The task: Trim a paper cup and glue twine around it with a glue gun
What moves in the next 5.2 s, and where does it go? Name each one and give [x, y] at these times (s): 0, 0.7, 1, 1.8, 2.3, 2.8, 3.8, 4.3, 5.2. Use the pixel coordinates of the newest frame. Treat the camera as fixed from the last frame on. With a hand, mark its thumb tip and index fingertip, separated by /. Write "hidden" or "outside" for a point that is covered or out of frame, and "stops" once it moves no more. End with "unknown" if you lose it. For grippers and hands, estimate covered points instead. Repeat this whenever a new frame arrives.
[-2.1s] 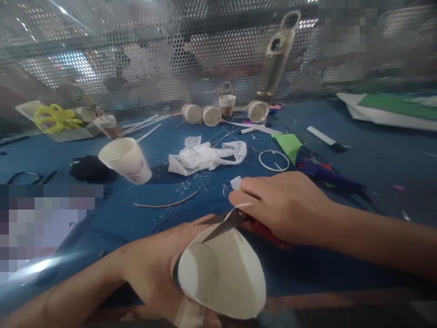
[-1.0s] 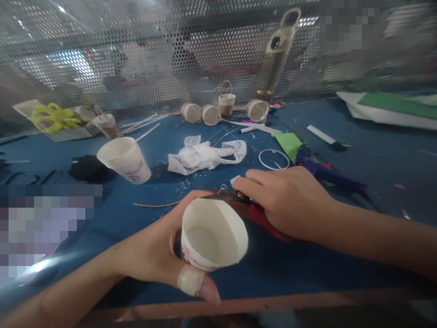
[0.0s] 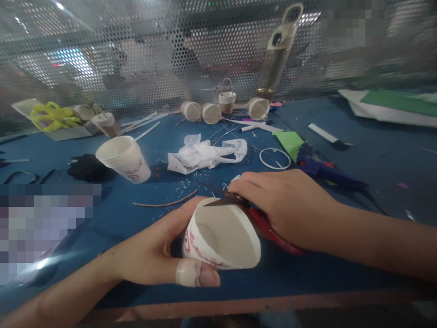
trimmed white paper cup: [221, 234] [219, 228] [221, 237] [225, 224] [222, 215] [211, 212] [209, 224] stops
red-handled scissors: [249, 207] [249, 202] [249, 202] [263, 193] [268, 190] [266, 189] [255, 196] [254, 196] [252, 194]
left hand: [218, 285]/[232, 214] [216, 272]/[229, 199] [219, 286]/[237, 204] [222, 291]/[233, 201] [226, 254]/[230, 192] [214, 246]/[207, 187] [207, 257]/[200, 184] [213, 256]/[206, 187] [211, 254]/[205, 185]
right hand: [249, 198]/[233, 197] [249, 191]/[237, 193] [254, 186]/[244, 192] [236, 195]/[247, 209] [236, 188]/[242, 200] [243, 186]/[243, 188] [252, 183]/[243, 188] [252, 183]/[245, 187] [252, 180]/[246, 181]

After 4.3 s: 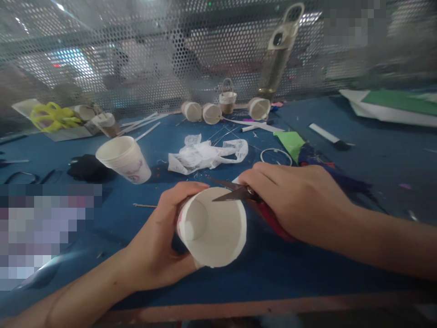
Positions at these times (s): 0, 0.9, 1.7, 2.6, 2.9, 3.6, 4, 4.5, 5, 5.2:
trimmed white paper cup: [212, 227] [213, 228] [214, 224] [218, 231] [215, 228] [219, 236] [220, 240] [222, 249] [225, 260] [226, 263]
red-handled scissors: [255, 197] [254, 195] [251, 193] [251, 194] [251, 193] [251, 198] [250, 200] [248, 204] [249, 208] [249, 210]
left hand: [214, 258]/[208, 189] [213, 256]/[207, 187] [214, 247]/[215, 191] [216, 264]/[220, 193] [216, 258]/[215, 193] [217, 267]/[221, 197] [216, 274]/[226, 201] [215, 285]/[230, 208] [210, 298]/[236, 216] [212, 309]/[238, 214]
right hand: [254, 184]/[247, 188] [254, 181]/[248, 182] [254, 180]/[250, 184] [255, 180]/[257, 188] [257, 178]/[250, 183] [256, 181]/[253, 188] [256, 182]/[253, 189] [252, 185]/[246, 188] [248, 191]/[249, 195] [248, 191]/[247, 195]

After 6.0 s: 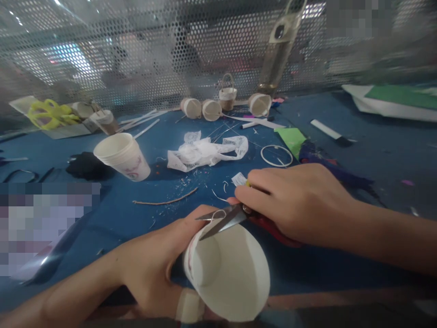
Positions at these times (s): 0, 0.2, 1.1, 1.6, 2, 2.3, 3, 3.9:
trimmed white paper cup: [227, 270] [228, 273] hidden hidden [221, 241] [222, 249] hidden [224, 258]
red-handled scissors: [248, 212] [246, 214] [246, 218] [246, 205] [244, 203] [245, 208] [245, 213] [245, 212]
left hand: [215, 314]/[249, 238] [214, 316]/[247, 261] unknown
right hand: [253, 189]/[251, 200] [252, 190]/[250, 201] [249, 195]/[250, 206] [249, 192]/[248, 199] [253, 189]/[250, 198] [253, 194]/[251, 204] [250, 194]/[246, 202] [248, 197]/[250, 204]

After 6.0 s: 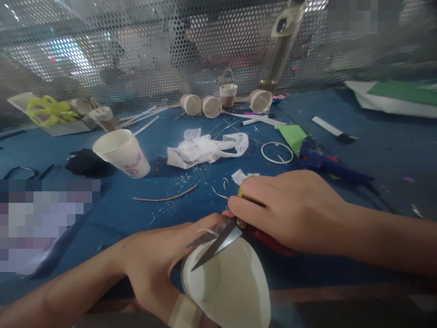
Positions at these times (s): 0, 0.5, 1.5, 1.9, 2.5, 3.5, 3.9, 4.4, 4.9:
trimmed white paper cup: [226, 281] [225, 271] [219, 255] [219, 262] [220, 273] [199, 207] [200, 194] [201, 191] [198, 188]
red-handled scissors: [244, 225] [242, 215] [244, 207] [244, 210] [243, 219] [255, 192] [248, 197] [248, 199] [248, 193]
left hand: outside/[245, 264] outside/[254, 254] [214, 305]/[245, 227] unknown
right hand: [244, 199]/[248, 210] [244, 195]/[243, 203] [249, 189]/[247, 199] [246, 193]/[249, 202] [247, 194]/[244, 205] [237, 193]/[251, 204] [248, 188]/[243, 196] [240, 192]/[247, 198] [241, 190]/[241, 191]

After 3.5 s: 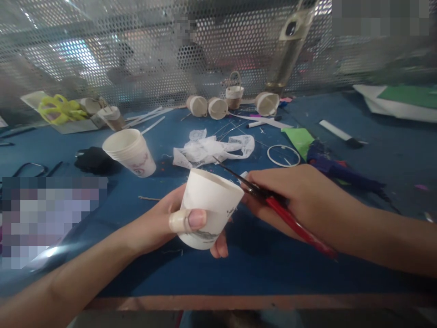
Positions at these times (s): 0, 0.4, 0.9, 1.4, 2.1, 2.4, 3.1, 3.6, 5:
trimmed white paper cup: [210, 208] [210, 195] [210, 192] [207, 189] [209, 190] [208, 190] [209, 191] [211, 194] [195, 195]
red-handled scissors: [265, 195] [257, 200] [257, 201] [258, 196] [256, 201] [255, 200] [255, 202] [253, 206] [274, 185]
left hand: [207, 216]/[229, 211] [228, 220]/[220, 181] [228, 219]/[218, 179] [223, 212]/[213, 173] [228, 213]/[212, 170] [228, 213]/[213, 172] [231, 214]/[210, 171] [227, 220]/[208, 168] [232, 222]/[220, 183]
right hand: [246, 195]/[260, 207] [257, 190]/[252, 198] [250, 194]/[255, 201] [251, 192]/[249, 193] [251, 195]/[254, 198] [249, 197]/[257, 202] [248, 201]/[257, 203] [247, 201]/[255, 203] [253, 185]/[261, 194]

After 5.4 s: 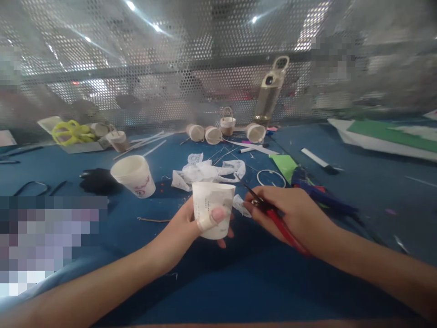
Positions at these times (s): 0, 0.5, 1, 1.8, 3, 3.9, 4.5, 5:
red-handled scissors: [266, 207] [256, 219] [256, 222] [255, 223] [257, 224] [254, 225] [252, 224] [260, 215]
left hand: [229, 204]/[230, 205] [234, 226]/[218, 202] [239, 225]/[219, 200] [237, 227]/[217, 198] [236, 228]/[215, 195] [233, 229]/[217, 196] [233, 230]/[216, 195] [237, 224]/[218, 197]
right hand: [252, 205]/[252, 210] [255, 216]/[245, 216] [252, 220]/[249, 222] [249, 220]/[251, 222] [245, 224]/[252, 223] [243, 223]/[248, 218] [245, 223]/[250, 222] [249, 213]/[252, 218]

